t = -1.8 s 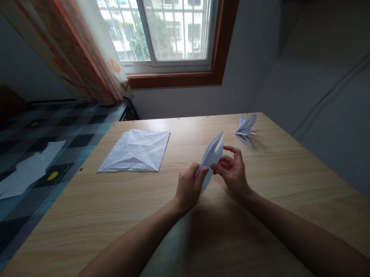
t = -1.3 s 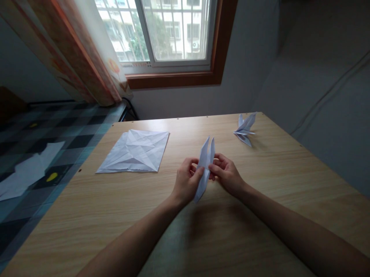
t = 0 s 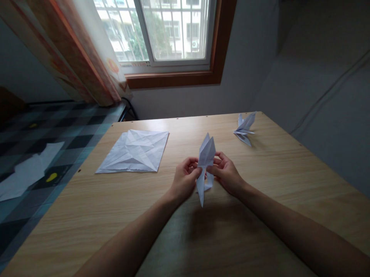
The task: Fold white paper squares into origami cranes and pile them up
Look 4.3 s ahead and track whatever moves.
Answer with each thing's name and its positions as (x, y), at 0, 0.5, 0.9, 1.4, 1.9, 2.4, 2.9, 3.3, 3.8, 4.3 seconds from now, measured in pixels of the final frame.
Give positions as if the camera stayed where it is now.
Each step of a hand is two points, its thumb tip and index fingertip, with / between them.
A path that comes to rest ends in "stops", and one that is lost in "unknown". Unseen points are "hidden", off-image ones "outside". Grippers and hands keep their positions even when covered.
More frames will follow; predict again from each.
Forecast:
white origami crane paper: (205, 164) (192, 159) (194, 161) (202, 165) (201, 167) (203, 166) (202, 166) (204, 171) (205, 176) (205, 177)
left hand: (205, 169)/(201, 164) (195, 162)/(190, 157) (193, 160)/(183, 163) (201, 164)/(196, 166) (204, 167)/(191, 159) (203, 166)/(190, 162) (202, 166)/(187, 150) (203, 173)/(198, 166) (204, 175)/(197, 168) (202, 179)/(195, 170)
right hand: (206, 168)/(210, 156) (203, 169)/(208, 170) (203, 171)/(207, 162) (208, 164)/(211, 163) (205, 169)/(207, 163) (209, 165)/(208, 155) (209, 166)/(208, 155) (207, 172)/(204, 164) (207, 172)/(204, 168) (206, 168)/(208, 169)

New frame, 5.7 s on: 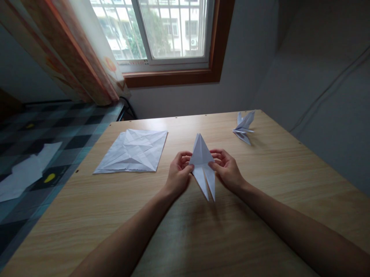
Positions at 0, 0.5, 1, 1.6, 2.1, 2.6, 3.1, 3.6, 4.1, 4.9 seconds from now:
white origami crane paper: (202, 165) (203, 165) (204, 167) (195, 167) (200, 158) (204, 165) (191, 161) (197, 168) (207, 163) (214, 163)
left hand: (196, 167)/(192, 157) (200, 165)/(194, 160) (199, 165)/(199, 168) (192, 156)/(192, 162) (197, 173)/(203, 159) (197, 166)/(201, 163) (178, 151)/(179, 156) (183, 154)/(184, 160) (189, 161)/(183, 149) (207, 180)/(205, 178)
right hand: (208, 164)/(210, 154) (208, 165)/(206, 161) (209, 162)/(209, 158) (203, 172)/(200, 170) (206, 165)/(209, 171) (210, 165)/(215, 172) (213, 160)/(216, 163) (203, 189)/(203, 158) (223, 149)/(227, 144) (226, 151)/(229, 145)

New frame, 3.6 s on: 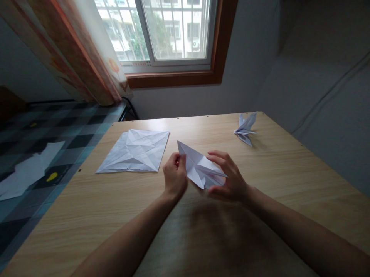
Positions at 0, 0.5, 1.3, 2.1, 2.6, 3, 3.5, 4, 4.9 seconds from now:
white origami crane paper: (201, 168) (210, 163) (217, 164) (203, 151) (207, 165) (210, 170) (187, 156) (138, 146) (135, 150)
white origami crane paper: (244, 135) (244, 135) (244, 135) (244, 135) (244, 135) (244, 135) (244, 135) (245, 135) (211, 155)
left hand: (186, 155)/(186, 160) (191, 162)/(186, 149) (210, 180)/(207, 178) (179, 152)/(175, 155) (184, 161)/(179, 149) (186, 161)/(190, 161) (167, 143)/(169, 143) (117, 140)/(108, 140) (176, 149)/(170, 140)
right hand: (206, 189)/(206, 158) (225, 150)/(229, 145) (228, 152)/(231, 146) (224, 154)/(221, 148) (224, 153)/(231, 134) (208, 169)/(207, 154) (226, 155)/(227, 147) (232, 145)/(236, 139) (217, 162)/(211, 159)

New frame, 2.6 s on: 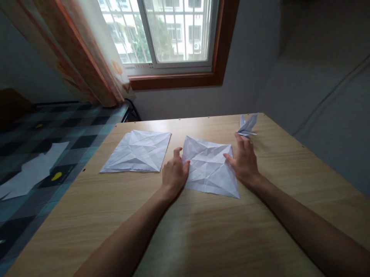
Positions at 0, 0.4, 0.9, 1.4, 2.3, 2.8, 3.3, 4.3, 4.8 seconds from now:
white origami crane paper: (209, 165) (211, 171) (189, 156) (141, 147) (139, 150) stops
white origami crane paper: (246, 135) (246, 135) (246, 135) (246, 137) (212, 155) (211, 162) (216, 156) (220, 161) (215, 166)
left hand: (186, 161)/(181, 150) (188, 161)/(192, 162) (170, 144)/(171, 144) (122, 140)/(112, 141) (179, 150)/(173, 141) (206, 167)/(199, 160) (214, 173)/(204, 167) (206, 166)/(206, 169) (208, 172)/(203, 163)
right hand: (225, 154)/(232, 135) (209, 169)/(208, 155) (227, 156)/(228, 148) (234, 146)/(238, 140) (219, 163)/(213, 160) (221, 160)/(226, 149) (210, 169)/(214, 164) (209, 174)/(210, 159) (207, 178)/(206, 163)

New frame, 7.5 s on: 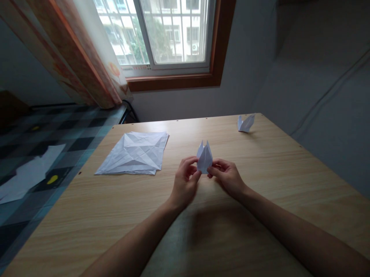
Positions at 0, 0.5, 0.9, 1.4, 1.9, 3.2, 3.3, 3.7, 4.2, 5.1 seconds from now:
white origami crane paper: (205, 159) (208, 169) (209, 170) (205, 165) (201, 166) (198, 168) (193, 163) (193, 162) (204, 174) (202, 169)
left hand: (202, 171)/(200, 162) (204, 175)/(202, 169) (207, 175)/(206, 171) (204, 170)/(199, 167) (201, 169)/(200, 171) (193, 167)/(192, 163) (191, 164)/(186, 161) (188, 161)/(182, 157) (199, 168)/(196, 169) (202, 171)/(191, 159)
right hand: (207, 169)/(207, 168) (208, 169)/(210, 166) (210, 166)/(211, 166) (206, 172)/(208, 166) (211, 166)/(204, 171) (205, 177)/(209, 165) (204, 177)/(209, 170) (204, 173)/(207, 169) (203, 179)/(207, 162) (204, 176)/(208, 162)

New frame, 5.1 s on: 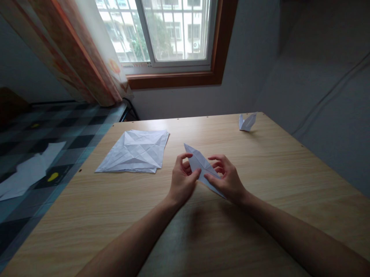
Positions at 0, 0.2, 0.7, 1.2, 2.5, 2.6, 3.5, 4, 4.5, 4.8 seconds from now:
white origami crane paper: (202, 168) (202, 167) (203, 169) (204, 170) (206, 172) (207, 172) (205, 177) (206, 177) (210, 177) (207, 173)
left hand: (203, 170)/(191, 158) (204, 171)/(195, 158) (205, 174)/(199, 160) (204, 175)/(200, 161) (206, 174)/(199, 159) (206, 174)/(197, 157) (202, 181)/(202, 170) (205, 177)/(200, 171) (210, 175)/(198, 171) (206, 170)/(193, 168)
right hand: (205, 175)/(209, 161) (209, 172)/(207, 167) (210, 172)/(207, 167) (212, 174)/(207, 166) (217, 172)/(211, 165) (215, 167)/(214, 155) (207, 175)/(211, 172) (210, 172)/(215, 172) (213, 176)/(210, 163) (210, 171)/(212, 159)

